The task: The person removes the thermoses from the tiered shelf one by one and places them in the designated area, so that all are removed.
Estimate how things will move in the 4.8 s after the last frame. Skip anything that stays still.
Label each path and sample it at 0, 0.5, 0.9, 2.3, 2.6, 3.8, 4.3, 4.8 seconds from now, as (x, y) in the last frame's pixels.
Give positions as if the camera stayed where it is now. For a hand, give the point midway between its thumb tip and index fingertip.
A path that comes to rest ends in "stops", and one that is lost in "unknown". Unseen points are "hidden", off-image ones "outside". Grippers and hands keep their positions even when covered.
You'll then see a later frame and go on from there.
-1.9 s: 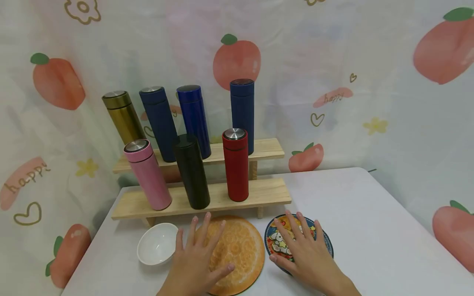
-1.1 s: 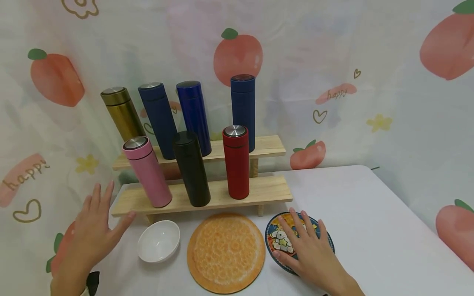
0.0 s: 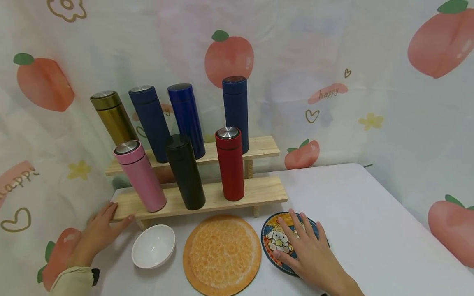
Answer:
red thermos: (230, 164) (230, 164) (230, 164) (230, 164) (230, 164) (235, 165) (258, 161) (292, 155)
right hand: (284, 234) (284, 234) (285, 236) (275, 198) (265, 179) (242, 158) (265, 153) (298, 147)

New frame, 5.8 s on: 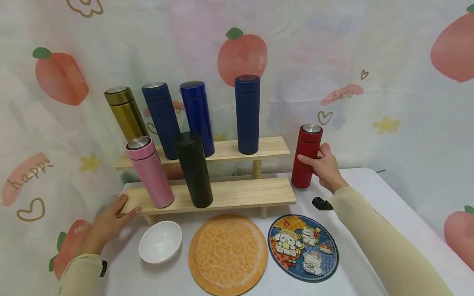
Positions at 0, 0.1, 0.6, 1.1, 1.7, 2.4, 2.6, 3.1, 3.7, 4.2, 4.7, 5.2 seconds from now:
black thermos: (196, 170) (196, 170) (196, 170) (196, 170) (196, 170) (196, 170) (196, 170) (196, 170) (196, 170) (197, 171) (205, 166) (235, 159)
right hand: (312, 149) (311, 149) (308, 149) (309, 153) (316, 131) (263, 137) (248, 142) (216, 155) (204, 165) (205, 165) (213, 159) (242, 152)

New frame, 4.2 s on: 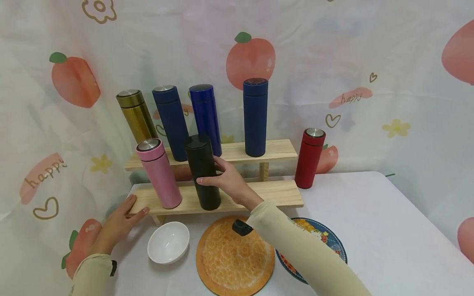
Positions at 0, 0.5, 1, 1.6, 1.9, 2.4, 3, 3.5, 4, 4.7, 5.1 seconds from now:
black thermos: (204, 173) (213, 168) (242, 161) (284, 154) (307, 148) (332, 148) (342, 154) (339, 154) (335, 156) stops
right hand: (213, 166) (220, 161) (250, 155) (292, 147) (315, 141) (340, 139) (350, 145) (349, 147) (344, 150) (344, 151) (358, 137)

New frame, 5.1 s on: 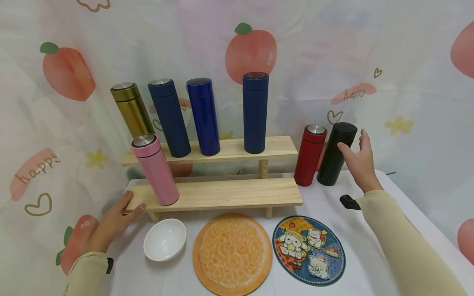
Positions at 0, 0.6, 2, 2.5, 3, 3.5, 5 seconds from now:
pink thermos: (156, 170) (156, 170) (156, 170) (156, 170) (156, 170) (158, 170) (189, 165)
right hand: (360, 135) (353, 125) (235, 158) (201, 163) (182, 161) (172, 161) (196, 159)

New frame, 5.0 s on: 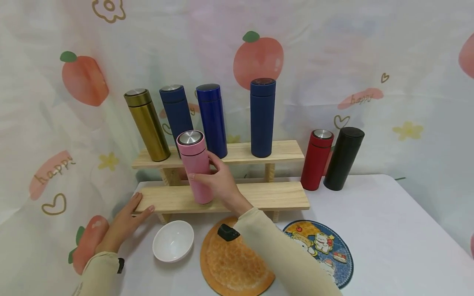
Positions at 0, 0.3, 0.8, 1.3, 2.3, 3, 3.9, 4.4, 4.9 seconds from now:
pink thermos: (197, 168) (215, 166) (254, 162) (300, 159) (376, 157) (374, 160) (370, 159) (370, 159) (375, 159)
right hand: (204, 162) (222, 160) (262, 158) (306, 153) (382, 148) (381, 152) (378, 154) (386, 149) (401, 120)

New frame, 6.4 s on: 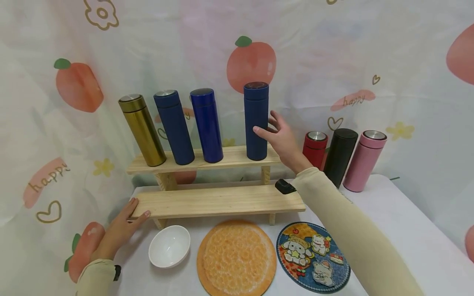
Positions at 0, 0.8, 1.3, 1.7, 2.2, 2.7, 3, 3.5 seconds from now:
matte navy thermos with dark lid: (256, 121) (261, 123) (275, 125) (285, 133) (303, 145) (317, 155) (321, 162) (320, 174)
right hand: (272, 119) (267, 125) (282, 128) (293, 136) (311, 146) (327, 155) (331, 162) (330, 174)

